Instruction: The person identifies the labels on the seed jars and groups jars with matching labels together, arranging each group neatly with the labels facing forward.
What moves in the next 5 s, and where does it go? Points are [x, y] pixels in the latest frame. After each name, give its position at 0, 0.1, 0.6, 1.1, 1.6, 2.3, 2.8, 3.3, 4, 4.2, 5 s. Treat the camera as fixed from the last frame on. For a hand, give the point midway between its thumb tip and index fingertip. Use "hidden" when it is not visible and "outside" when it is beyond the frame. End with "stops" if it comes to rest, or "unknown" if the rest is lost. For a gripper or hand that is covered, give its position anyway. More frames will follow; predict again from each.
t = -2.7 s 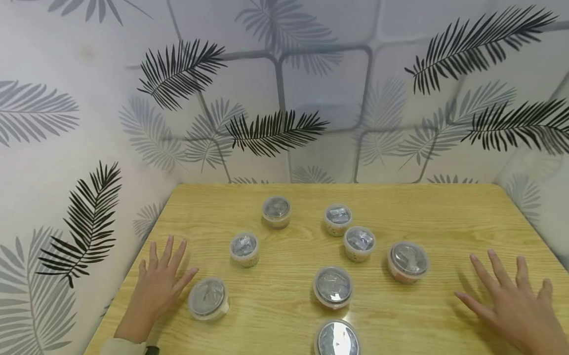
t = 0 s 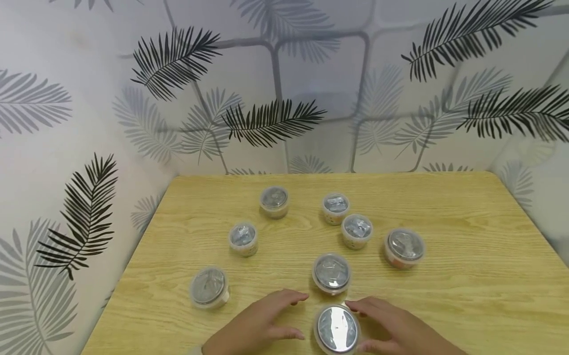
clear seed jar with orange label: [336, 329] [336, 329] [335, 328] [337, 311] [331, 269] [329, 256] [329, 254] [330, 254] [330, 257] stops
left hand: [304, 304] [308, 307] [322, 312] [322, 291] [316, 250] [320, 243] [314, 236] [316, 237] [320, 240] [317, 237] [321, 241]
right hand: [349, 311] [348, 312] [344, 312] [348, 293] [344, 250] [343, 237] [345, 238] [345, 239] [342, 242] [344, 240] [341, 243]

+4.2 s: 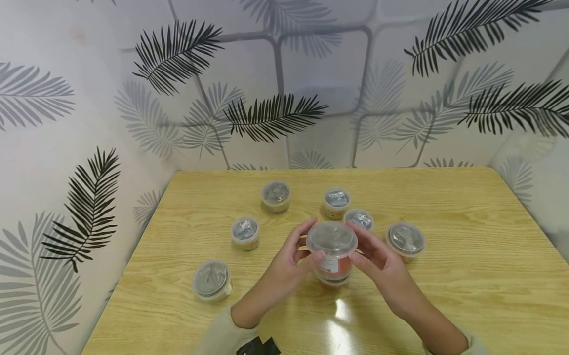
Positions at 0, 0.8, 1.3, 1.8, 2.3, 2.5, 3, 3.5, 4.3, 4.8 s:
clear seed jar with orange label: [333, 249] [333, 254] [334, 250] [334, 250] [334, 252] [336, 253] [335, 253] [337, 254] [393, 236] [444, 219]
left hand: [319, 230] [323, 234] [320, 231] [320, 231] [323, 233] [325, 235] [325, 236] [327, 239] [267, 244] [240, 256]
right hand: [346, 233] [342, 236] [346, 235] [348, 236] [345, 237] [345, 238] [344, 239] [344, 240] [395, 229] [446, 216]

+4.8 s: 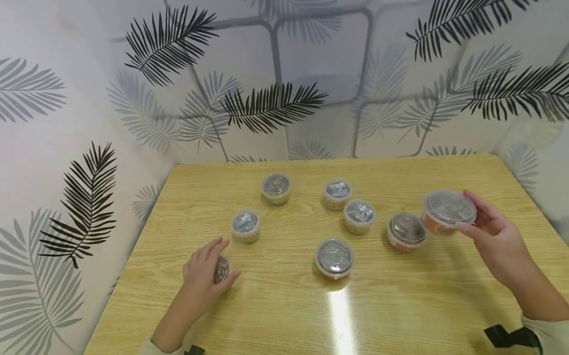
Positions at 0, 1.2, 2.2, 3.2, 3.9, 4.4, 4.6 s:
clear seed jar with orange label: [447, 212] [519, 220] stops
clear seed jar with cream label: [216, 271] [220, 273] [217, 273] [278, 253] [315, 262] [320, 263] [321, 257]
left hand: [240, 250] [240, 254] [237, 257] [288, 234] [323, 248] [320, 250] [315, 239]
right hand: [448, 207] [513, 214] [530, 202] [378, 216] [321, 251] [330, 250] [334, 242]

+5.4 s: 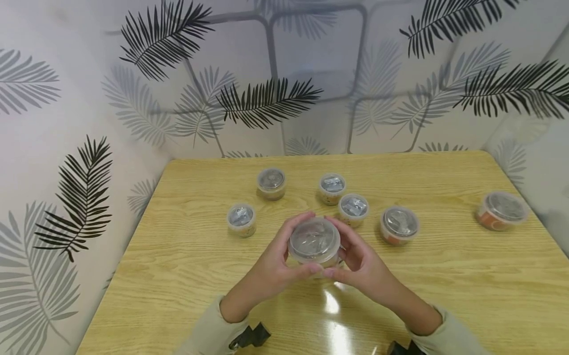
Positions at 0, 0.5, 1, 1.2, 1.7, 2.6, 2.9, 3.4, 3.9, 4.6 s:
clear seed jar with cream label: [316, 246] [318, 237] [318, 235] [322, 235] [321, 242] [319, 233] [320, 236] [318, 242] [320, 237] [320, 236]
left hand: [315, 232] [304, 226] [304, 225] [307, 226] [313, 230] [304, 222] [308, 226] [314, 232] [306, 224] [306, 224]
right hand: [325, 238] [334, 233] [336, 231] [336, 230] [328, 234] [335, 228] [334, 229] [327, 233] [333, 230] [333, 230]

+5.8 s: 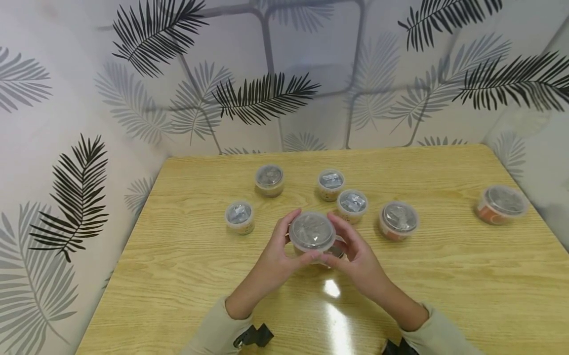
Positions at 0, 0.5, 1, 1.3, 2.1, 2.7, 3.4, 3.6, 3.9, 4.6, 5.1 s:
clear seed jar with cream label: [312, 237] [302, 234] [255, 233] [229, 239] [203, 235] [203, 231] [203, 220] stops
left hand: [309, 226] [299, 225] [256, 225] [232, 230] [206, 225] [208, 223] [207, 214] [207, 212] [207, 211] [201, 209] [197, 206]
right hand: [324, 231] [325, 230] [332, 232] [333, 235] [330, 239] [329, 239] [330, 239] [330, 240] [331, 239] [330, 240] [328, 243]

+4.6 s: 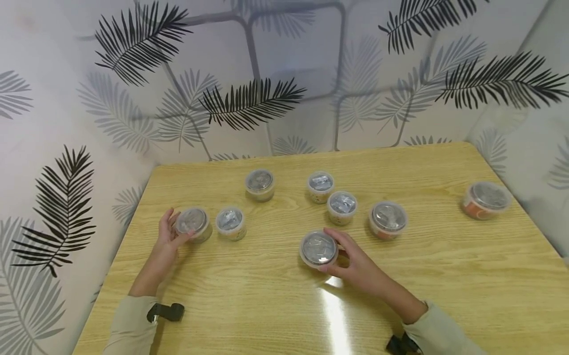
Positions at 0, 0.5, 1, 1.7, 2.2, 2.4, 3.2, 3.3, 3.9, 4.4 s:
clear seed jar with orange label: [318, 250] [315, 254] [314, 256] [302, 262] stops
left hand: [192, 215] [187, 213] [244, 232] [294, 245] [295, 244] [294, 243] [295, 243] [295, 243] [293, 242] [297, 244]
right hand: [321, 242] [319, 244] [318, 241] [308, 245] stops

